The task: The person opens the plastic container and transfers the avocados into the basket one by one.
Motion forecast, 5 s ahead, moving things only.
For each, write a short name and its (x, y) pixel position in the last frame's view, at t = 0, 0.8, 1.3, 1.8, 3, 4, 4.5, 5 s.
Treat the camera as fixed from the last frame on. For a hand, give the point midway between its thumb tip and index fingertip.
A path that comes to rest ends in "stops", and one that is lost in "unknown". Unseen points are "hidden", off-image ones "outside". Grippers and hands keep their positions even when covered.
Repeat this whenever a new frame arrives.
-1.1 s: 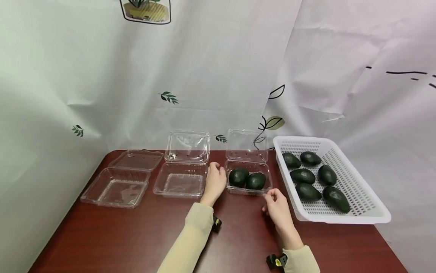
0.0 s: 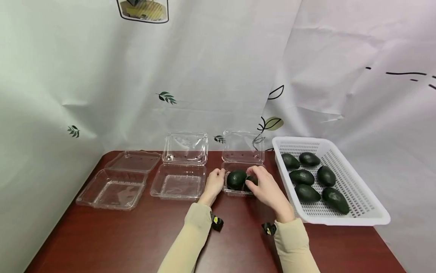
dark green avocado: (236, 180) (234, 179) (232, 178) (234, 173) (295, 170) (304, 194) (308, 205) (312, 210)
right hand: (244, 180) (232, 179) (228, 178) (230, 175) (294, 172) unknown

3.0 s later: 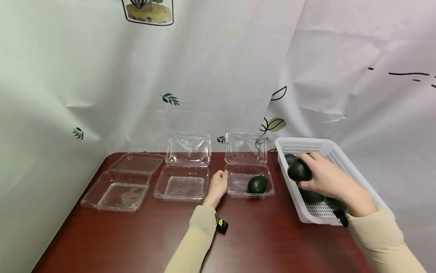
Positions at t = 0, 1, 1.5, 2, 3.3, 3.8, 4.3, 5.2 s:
dark green avocado: (300, 171) (309, 194) (313, 205) (318, 210) stops
dark green avocado: (257, 184) (257, 184) (257, 184) (257, 184) (257, 184) (255, 185) (251, 185) (261, 173)

